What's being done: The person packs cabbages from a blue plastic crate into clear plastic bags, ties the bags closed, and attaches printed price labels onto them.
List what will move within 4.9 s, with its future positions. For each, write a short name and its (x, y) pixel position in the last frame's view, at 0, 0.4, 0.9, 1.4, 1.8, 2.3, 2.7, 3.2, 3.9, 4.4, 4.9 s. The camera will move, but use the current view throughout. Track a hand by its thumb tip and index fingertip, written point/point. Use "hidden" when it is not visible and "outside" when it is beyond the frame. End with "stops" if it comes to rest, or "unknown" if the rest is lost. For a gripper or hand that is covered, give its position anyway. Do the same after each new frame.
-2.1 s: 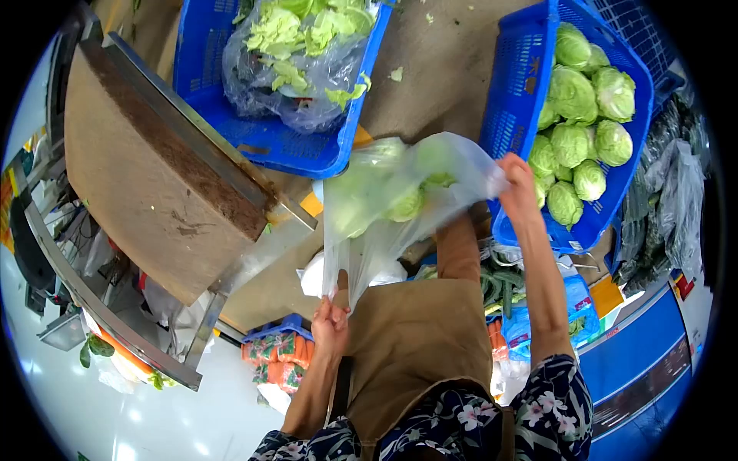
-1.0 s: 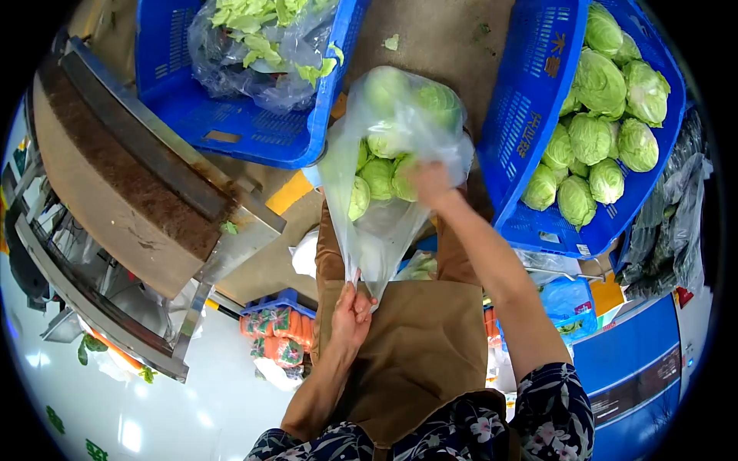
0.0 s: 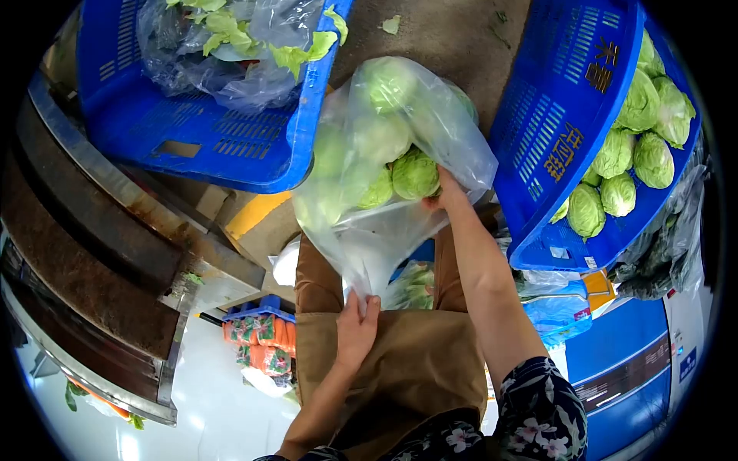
clear plastic bag of cabbages: (390, 161) (404, 145) (404, 145) (404, 145) (404, 145) (404, 145) (404, 145) (404, 145) (383, 134) (390, 176) (400, 175)
leafy green cabbage: (415, 175) (420, 177) (417, 182) (420, 186) (378, 232) (583, 253) (594, 205) stops
round green cabbage: (635, 100) (635, 100) (635, 100) (635, 100) (635, 100) (635, 100) (635, 100) (651, 141) (453, 256) (378, 215) (416, 204)
left hand: (371, 299)/(363, 285) (413, 162)/(400, 160) (419, 189)/(407, 177) (423, 173)/(402, 162) (359, 264)/(352, 249) (586, 312)/(577, 283) (656, 117)/(621, 88) (660, 164)/(646, 132) (351, 225)/(303, 220) (303, 278)/(302, 270) (317, 297)/(324, 300)
right hand: (435, 161)/(428, 176) (439, 166)/(428, 173) (437, 185)/(432, 190) (451, 174)/(443, 175) (419, 245)/(417, 225) (622, 300)/(634, 263) (654, 197)/(667, 178) (673, 158)/(653, 131) (513, 197)/(450, 185) (397, 189)/(388, 184) (679, 168)/(701, 175)

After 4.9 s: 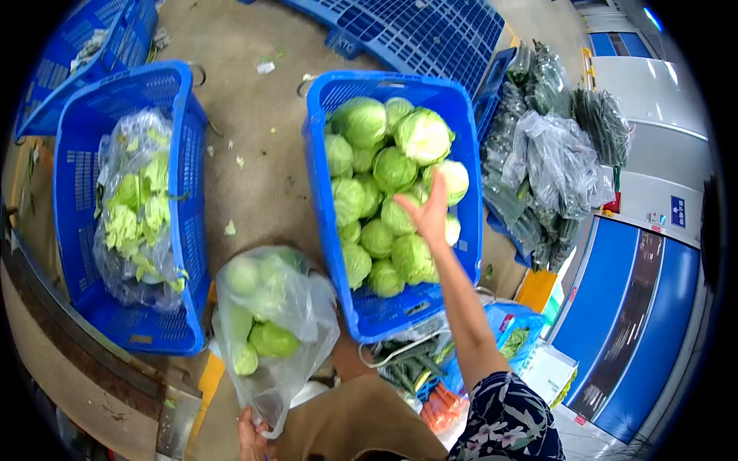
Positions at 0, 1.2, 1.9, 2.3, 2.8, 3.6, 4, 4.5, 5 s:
clear plastic bag of cabbages: (272, 323) (273, 314) (273, 313) (279, 311) (277, 314) (261, 332) (252, 334) outside hidden
large pale green cabbage: (423, 136) (414, 141) (273, 320) (273, 320) (273, 320) (273, 320) hidden hidden hidden
small pale green cabbage: (449, 181) (449, 181) (449, 181) (442, 182) (443, 199) (254, 327) (254, 341) (252, 437) hidden
left hand: (246, 408)/(252, 409) (264, 399)/(263, 396) (244, 408)/(249, 401) (254, 403)/(263, 400) (265, 400)/(266, 393) (246, 414)/(248, 420) (276, 413)/(278, 411) outside unknown
right hand: (396, 196)/(434, 167) (440, 138)/(429, 136) (282, 353)/(273, 322) (437, 192)/(441, 150) (443, 202)/(460, 181) (287, 331)/(284, 315) (296, 348)/(296, 350) outside unknown

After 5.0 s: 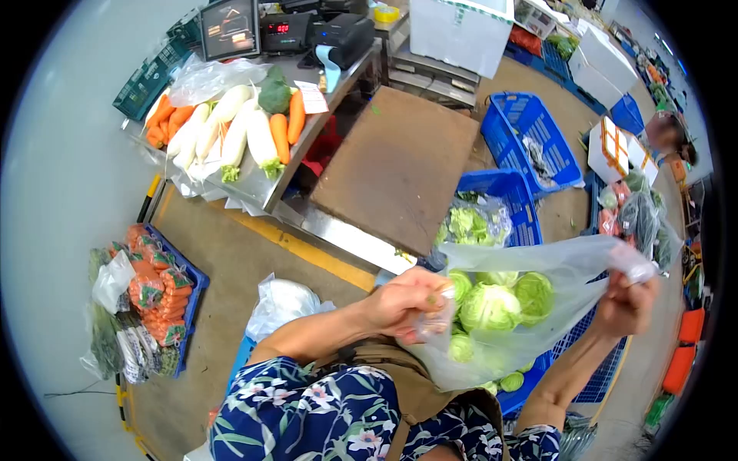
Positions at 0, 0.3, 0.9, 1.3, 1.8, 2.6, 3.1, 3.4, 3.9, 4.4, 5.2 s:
clear plastic bag of cabbages: (502, 313) (459, 154) (387, 55) (382, 80) (388, 77) (416, 102) (416, 102) (410, 120) (395, 87) (401, 105) (405, 146)
left hand: (440, 302)/(442, 321) (450, 153)/(453, 185) (348, 102)/(360, 110) (378, 137)/(384, 141) (346, 139)/(355, 141) (358, 129)/(351, 123) (600, 179)/(617, 160) (369, 179)/(374, 181) (364, 40)/(367, 36) (433, 79)/(430, 83) (350, 99)/(358, 103)
right hand: (634, 293)/(627, 276) (655, 133)/(645, 125) (447, 21)/(447, 30) (465, 40)/(467, 53) (449, 39)/(452, 52) (493, 73)/(504, 63) (464, 69)/(485, 51) (456, 65)/(460, 71) (453, 34)/(443, 56) (411, 34)/(374, 61) (444, 95)/(440, 103)

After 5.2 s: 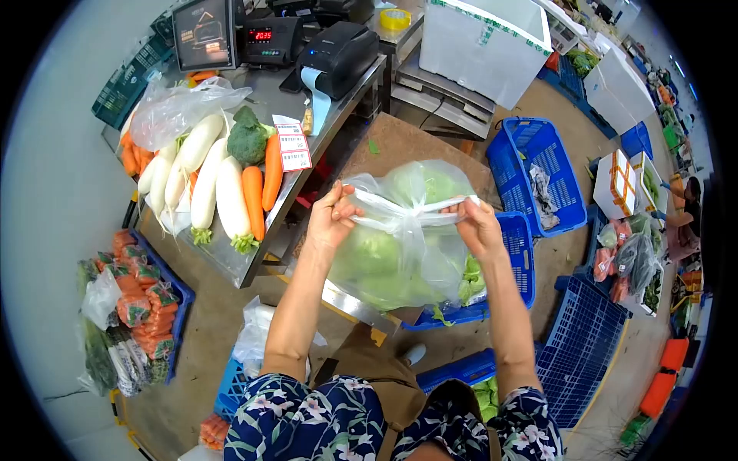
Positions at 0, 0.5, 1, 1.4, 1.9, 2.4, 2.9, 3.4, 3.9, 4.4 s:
clear plastic bag of cabbages: (401, 240) (393, 244) (384, 245) (404, 236) (395, 234) (411, 230) stops
strip of red-bordered price labels: (292, 144) (292, 144) (292, 144) (292, 144) (292, 142) (341, 199) (379, 217) (443, 307) (436, 339) (427, 288)
single barcode price sticker: hidden hidden hidden hidden hidden (340, 172) (382, 205) (493, 251) (466, 219) (468, 213)
left hand: (336, 181)/(346, 190) (347, 193)/(367, 178) (420, 194)/(423, 185) (371, 182)/(369, 179) (294, 163)/(278, 166) (324, 231)/(324, 222) (374, 229)/(376, 223) (444, 308)/(442, 299) (439, 339)/(436, 332) (431, 283)/(425, 270)
right hand: (463, 195)/(455, 205) (509, 186)/(460, 178) (428, 203)/(420, 172) (423, 288)/(428, 288) (407, 267)/(415, 258) (351, 181)/(361, 162) (388, 228)/(391, 212) (508, 243)/(502, 244) (460, 244)/(460, 232) (458, 240)/(464, 216)

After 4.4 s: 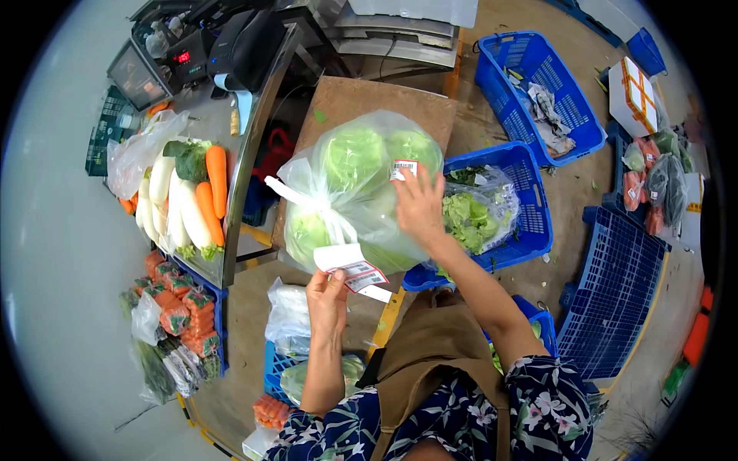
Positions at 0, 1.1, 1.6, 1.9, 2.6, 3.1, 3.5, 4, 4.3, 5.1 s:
clear plastic bag of cabbages: (360, 194) (441, 235) (622, 249) (655, 252) (676, 167) (686, 129) (673, 138) stops
strip of red-bordered price labels: (353, 272) hidden (604, 279) (659, 230) (676, 157) (683, 110) (676, 107) (659, 98) (654, 104) (663, 94)
single barcode price sticker: (404, 171) hidden hidden hidden hidden hidden (670, 128) hidden hidden hidden
left hand: (341, 272)/(338, 256) (369, 326)/(375, 304) (581, 257)/(580, 253) (641, 214)/(641, 217) (666, 155)/(665, 158) (677, 108)/(675, 109) (669, 109)/(668, 112) (650, 99)/(649, 102) (647, 106)/(645, 108) (654, 92)/(653, 94)
right hand: (400, 205)/(395, 177) (483, 315)/(479, 307) (636, 287)/(632, 284) (669, 265)/(666, 262) (695, 178)/(693, 178) unknown

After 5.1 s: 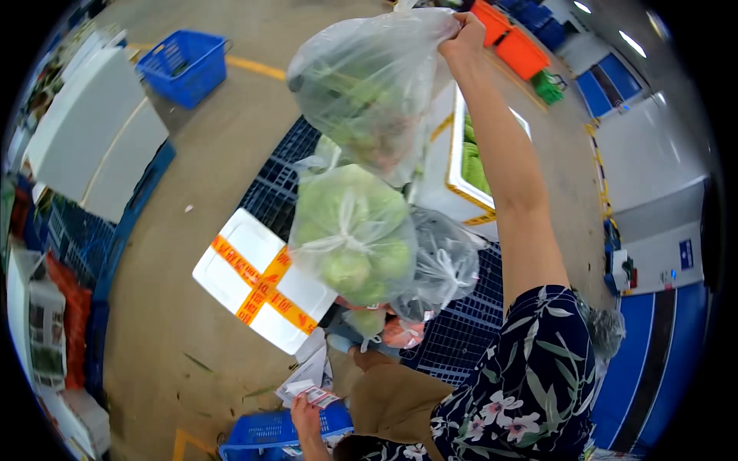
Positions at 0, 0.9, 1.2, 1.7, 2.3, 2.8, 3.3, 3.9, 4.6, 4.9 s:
clear plastic bag of cabbages: (352, 234) (352, 234) (350, 229) (313, 221) (305, 203) (297, 202) (297, 200) (297, 200) hidden hidden
strip of red-bordered price labels: (314, 394) (336, 321) (357, 291) (308, 248) (311, 233) (301, 279) (278, 342) outside outside outside
clear bag of dark green vegetables: (363, 92) (496, 155) (496, 155) (496, 155) (496, 155) (496, 155) (496, 155) (496, 155) hidden hidden
left hand: (304, 393)/(304, 389) (327, 319)/(330, 314) (348, 290)/(349, 284) (293, 248)/(291, 237) (298, 237)/(301, 230) (289, 281)/(293, 277) (265, 345)/(269, 338) outside outside outside
right hand: (456, 14)/(453, 13) (339, 252)/(345, 223) (351, 232)/(348, 226) (287, 201)/(283, 202) (276, 188)/(272, 190) (281, 183)/(279, 171) (288, 210)/(279, 196) outside outside outside

